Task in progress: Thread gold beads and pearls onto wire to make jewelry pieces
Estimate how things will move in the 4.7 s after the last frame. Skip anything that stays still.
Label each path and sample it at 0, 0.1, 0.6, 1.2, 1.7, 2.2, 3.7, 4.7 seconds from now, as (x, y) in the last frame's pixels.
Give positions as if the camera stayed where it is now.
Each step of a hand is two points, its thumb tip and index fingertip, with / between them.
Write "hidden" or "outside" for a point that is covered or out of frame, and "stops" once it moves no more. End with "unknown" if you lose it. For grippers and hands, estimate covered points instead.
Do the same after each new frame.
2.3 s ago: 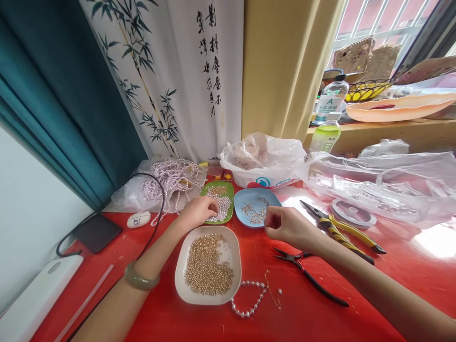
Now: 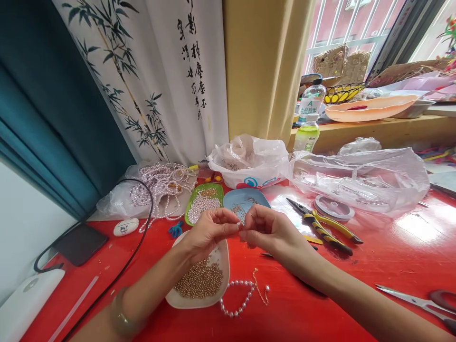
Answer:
pearl bracelet with gold chain: (239, 297) (239, 297) (239, 297) (239, 297) (239, 297) (239, 297) (246, 287) (246, 294)
left hand: (241, 227)/(237, 222) (241, 230)/(237, 223) (242, 227)/(238, 222) (240, 224)/(240, 227) (237, 225)/(242, 227) (251, 255)/(256, 253) (264, 263)/(263, 254) (270, 271)/(262, 251)
right hand: (247, 236)/(250, 234) (247, 237)/(250, 233) (242, 230)/(249, 236) (240, 230)/(239, 231) (247, 230)/(240, 228) (268, 238)/(265, 242) (268, 274)/(276, 276) (259, 287)/(255, 283)

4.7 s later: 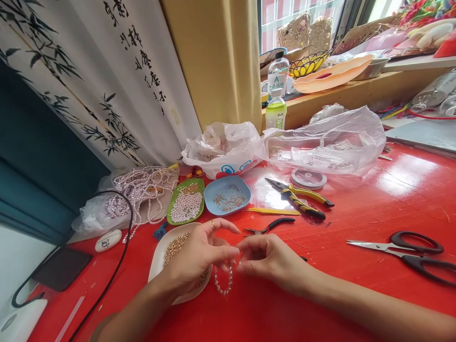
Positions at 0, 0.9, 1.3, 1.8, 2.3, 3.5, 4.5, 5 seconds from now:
pearl bracelet with gold chain: (224, 276) (213, 296) (215, 294) (214, 295) (214, 295) (223, 279) (230, 280) (223, 260)
black and red pliers: (271, 229) (271, 229) (271, 229) (271, 229) (271, 229) (271, 229) (271, 229) (270, 239)
left hand: (242, 250)/(237, 233) (233, 258)/(239, 262) (231, 251)/(239, 256) (233, 253)/(240, 266) (235, 252)/(243, 265) (242, 243)/(244, 243) (247, 252)/(251, 250) (228, 222)/(232, 228)
right hand: (235, 267)/(233, 264) (244, 254)/(240, 260) (242, 259)/(246, 263) (239, 260)/(245, 264) (240, 258)/(246, 262) (240, 244)/(248, 239) (247, 253)/(242, 244) (269, 258)/(262, 226)

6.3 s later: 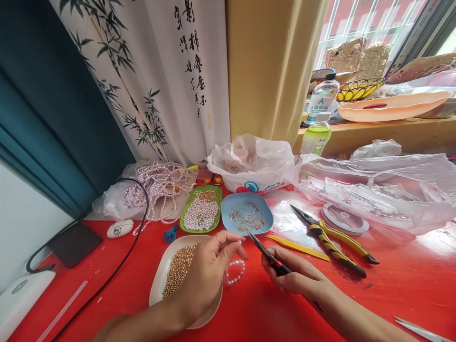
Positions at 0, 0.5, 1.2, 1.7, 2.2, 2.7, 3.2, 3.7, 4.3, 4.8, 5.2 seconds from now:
pearl bracelet with gold chain: (234, 271) (236, 272) (236, 269) (235, 277) (237, 274) (237, 275) (235, 279) (240, 255) (236, 264) stops
black and red pliers: (277, 266) (277, 272) (281, 276) (281, 270) (283, 282) stops
left hand: (241, 239)/(243, 242) (242, 243)/(246, 251) (241, 245)/(244, 267) (243, 243)/(250, 247) (245, 243)/(251, 251) (244, 246)/(251, 259) (245, 251)/(252, 271) (244, 259)/(254, 249) (243, 254)/(257, 243) (241, 255)/(258, 246) (241, 254)/(257, 250)
right hand: (280, 281)/(268, 272) (273, 279)/(260, 261) (282, 276)/(266, 268) (279, 276)/(269, 283) (285, 278)/(271, 284) (286, 275)/(269, 282) (288, 290)/(264, 276) (291, 289)/(271, 281) (290, 287)/(272, 287) (290, 290)/(273, 294) (292, 290)/(274, 293)

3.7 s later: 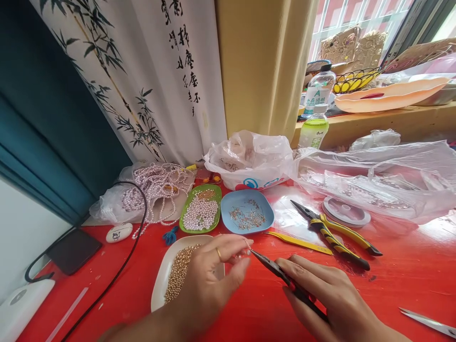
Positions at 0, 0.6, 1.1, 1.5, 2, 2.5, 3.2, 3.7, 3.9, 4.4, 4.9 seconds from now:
pearl bracelet with gold chain: (240, 255) (237, 265) (237, 266) (236, 267) (241, 258) (243, 263) (244, 264) (242, 265) (242, 265) (242, 266) (237, 254)
black and red pliers: (291, 281) (290, 280) (288, 282) (289, 282) (291, 278) (290, 282) (287, 283) (288, 286) (288, 285) (289, 286) (265, 291)
left hand: (245, 259)/(254, 248) (244, 254)/(257, 242) (242, 254)/(258, 244) (242, 254)/(258, 249) (244, 248)/(255, 241) (245, 253)/(254, 255) (241, 259)/(254, 252) (243, 257)/(249, 259) (243, 260)/(251, 257) (244, 257)/(252, 262) (242, 244)/(249, 246)
right hand: (294, 287)/(273, 280) (293, 285)/(274, 285) (293, 288)/(276, 293) (295, 287)/(277, 292) (301, 279)/(278, 282) (297, 288)/(283, 299) (292, 293)/(280, 305) (302, 292)/(274, 286) (302, 292)/(273, 284) (301, 293)/(275, 279) (275, 311)/(261, 287)

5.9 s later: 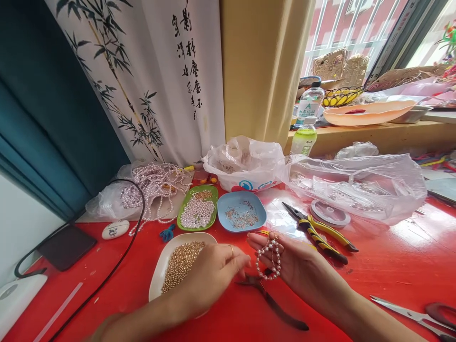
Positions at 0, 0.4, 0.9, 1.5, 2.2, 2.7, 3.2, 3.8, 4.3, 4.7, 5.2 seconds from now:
pearl bracelet with gold chain: (269, 259) (291, 270) (309, 267) (334, 263) (283, 234) (279, 240) (288, 227) (282, 259) (266, 252) (264, 265) (262, 275)
small clear plastic pouch: hidden hidden hidden (282, 201) (246, 253) (247, 258) (248, 235) (245, 251) (254, 264) (250, 259) (249, 235)
left hand: (248, 253)/(248, 278) (249, 256)/(249, 278) (252, 262)/(255, 280) (256, 260)/(258, 264) (237, 265)/(239, 265) (227, 283)/(242, 278) (254, 269)/(263, 266) (259, 274)/(261, 284) (266, 295)/(269, 294) (268, 295)/(271, 288) (270, 288)/(274, 268)
right hand: (276, 234)/(271, 238) (278, 227)/(285, 242) (270, 213)/(271, 215) (293, 186)/(283, 196) (255, 235)/(252, 227) (252, 254)/(250, 248) (259, 227)/(268, 241) (280, 233)/(266, 223) (269, 239)/(252, 240) (279, 258)/(247, 238) (278, 234)/(263, 225)

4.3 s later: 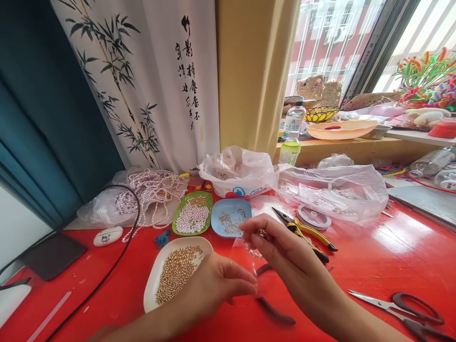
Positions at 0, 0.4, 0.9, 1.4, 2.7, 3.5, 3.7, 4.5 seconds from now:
pearl bracelet with gold chain: (255, 244) (254, 255) (253, 269) (257, 265) (247, 284) (247, 289) (249, 294) (249, 300)
small clear plastic pouch: (246, 258) (242, 254) (241, 233) (241, 234) (232, 160) (232, 162) (235, 161) hidden
left hand: (256, 288)/(259, 289) (257, 287)/(261, 282) (259, 278)/(263, 263) (243, 243)/(251, 241) (243, 254)/(249, 258) (243, 257)/(244, 257) (245, 262)/(249, 262) (245, 270)/(255, 271)
right hand: (257, 233)/(243, 235) (266, 249)/(240, 232) (265, 231)/(253, 224) (264, 230)/(252, 228) (235, 146)/(236, 142) (239, 158)/(238, 155) (242, 159)/(240, 155) (258, 157)/(259, 154)

